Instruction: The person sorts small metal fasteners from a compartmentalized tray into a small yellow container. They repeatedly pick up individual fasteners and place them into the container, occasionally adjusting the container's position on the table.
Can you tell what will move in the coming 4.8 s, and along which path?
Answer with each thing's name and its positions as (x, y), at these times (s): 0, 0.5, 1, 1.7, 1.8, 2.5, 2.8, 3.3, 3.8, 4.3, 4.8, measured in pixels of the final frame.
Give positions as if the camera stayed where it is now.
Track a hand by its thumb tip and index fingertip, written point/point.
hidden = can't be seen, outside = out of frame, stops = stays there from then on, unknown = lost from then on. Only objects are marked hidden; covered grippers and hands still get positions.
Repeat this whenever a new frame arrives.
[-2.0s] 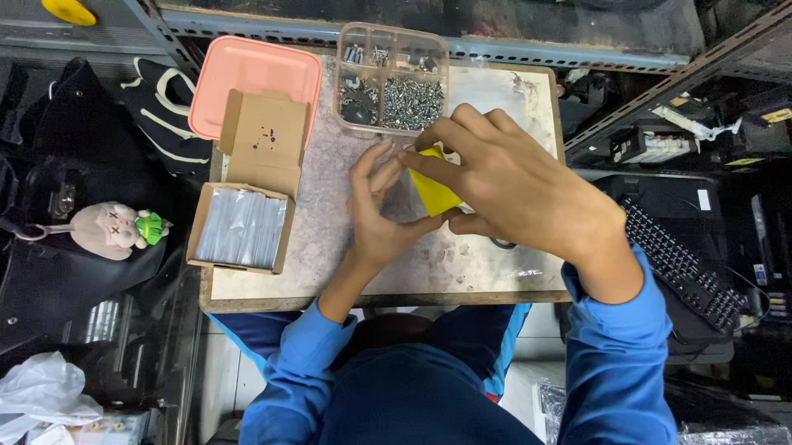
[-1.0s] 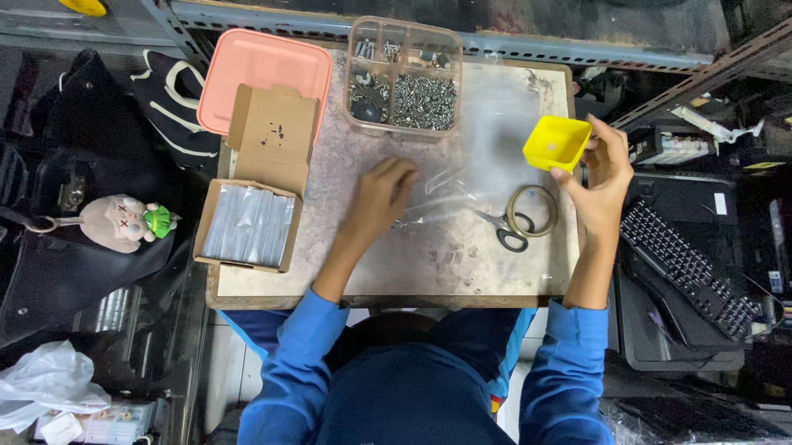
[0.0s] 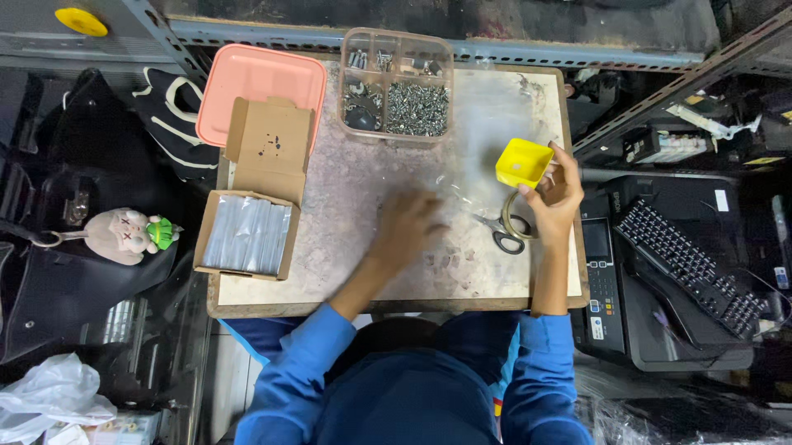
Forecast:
small yellow container: (523, 164) (500, 172) (505, 173) (509, 173) (511, 172) (511, 176) (508, 176) (505, 176) (506, 176) (508, 174) (513, 176)
clear plastic bag with screws: (443, 201) (419, 210) (413, 210) (419, 210) stops
open cardboard box of plastic sleeves: (249, 227) (249, 227) (249, 227) (249, 227) (249, 227) (249, 227) (249, 227) (250, 224) (246, 168) (264, 72) (265, 71)
left hand: (450, 227)/(442, 202) (451, 218)/(450, 218) (456, 231)/(451, 207) (508, 314)/(495, 317) (479, 281)/(477, 272) (376, 257)/(288, 237) (300, 261)/(175, 214) (283, 261)/(216, 234) (280, 203)/(197, 189) (300, 108)/(234, 81) (407, 201)/(405, 170)
right hand: (518, 184)/(553, 147) (495, 190)/(528, 154) (498, 193)/(536, 157) (504, 192)/(541, 157) (504, 192)/(542, 158) (504, 193)/(540, 161) (502, 193)/(539, 160) (500, 195)/(536, 162) (501, 193)/(537, 161) (502, 193)/(539, 159) (508, 193)/(545, 162)

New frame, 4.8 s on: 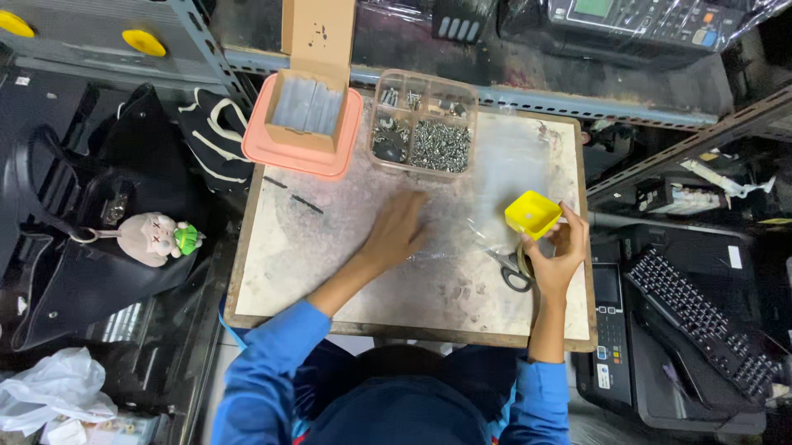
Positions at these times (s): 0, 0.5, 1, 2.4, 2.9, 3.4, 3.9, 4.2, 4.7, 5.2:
small yellow container: (532, 215) (530, 215) (432, 211) (424, 195) stops
clear plastic bag with screws: (441, 237) (428, 235) (342, 198) (325, 196) stops
left hand: (428, 229)/(428, 200) (446, 223)/(445, 215) (313, 148)/(293, 126) (418, 221)/(423, 176) (423, 220)/(425, 177) (425, 221)/(424, 177) (423, 222)/(424, 178) (423, 220)/(421, 178) (422, 221)/(422, 178) (421, 218)/(429, 174)
right hand: (526, 231)/(564, 205) (522, 232)/(560, 205) (437, 240)/(445, 193) (444, 149)/(441, 144) (435, 190)/(432, 188) (445, 153)/(440, 139) (448, 157)/(444, 150) (449, 147)/(446, 139) (430, 192)/(427, 185) (448, 147)/(442, 143)

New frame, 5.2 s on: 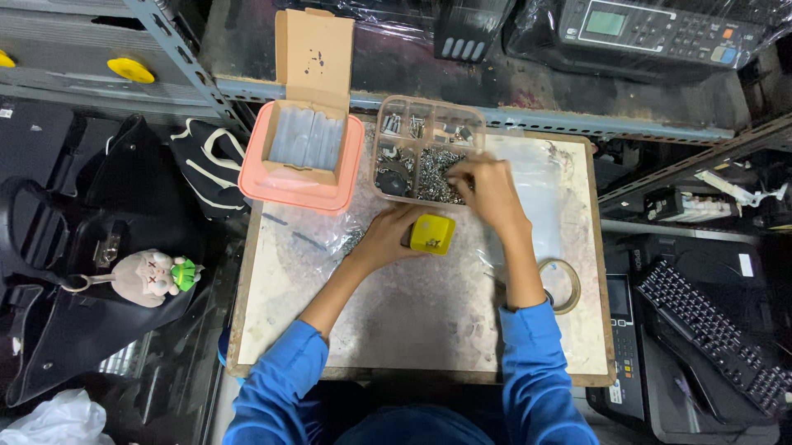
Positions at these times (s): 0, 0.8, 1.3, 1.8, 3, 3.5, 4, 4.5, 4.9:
right hand: (454, 180)/(448, 176) (455, 175)/(452, 174) (453, 203)/(445, 195) (443, 224)/(433, 218) (468, 182)/(465, 176) (466, 172)/(467, 172) (463, 188)/(462, 187) (458, 192)/(455, 178) (462, 188)/(456, 183)

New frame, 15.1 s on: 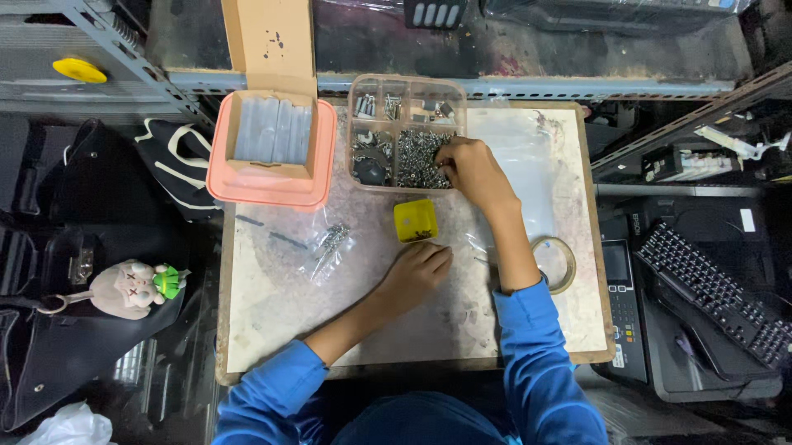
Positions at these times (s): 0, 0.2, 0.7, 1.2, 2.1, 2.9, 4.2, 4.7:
left hand: (446, 262)/(449, 258) (445, 260)/(448, 262) (440, 253)/(410, 199) (429, 241)/(403, 197) stops

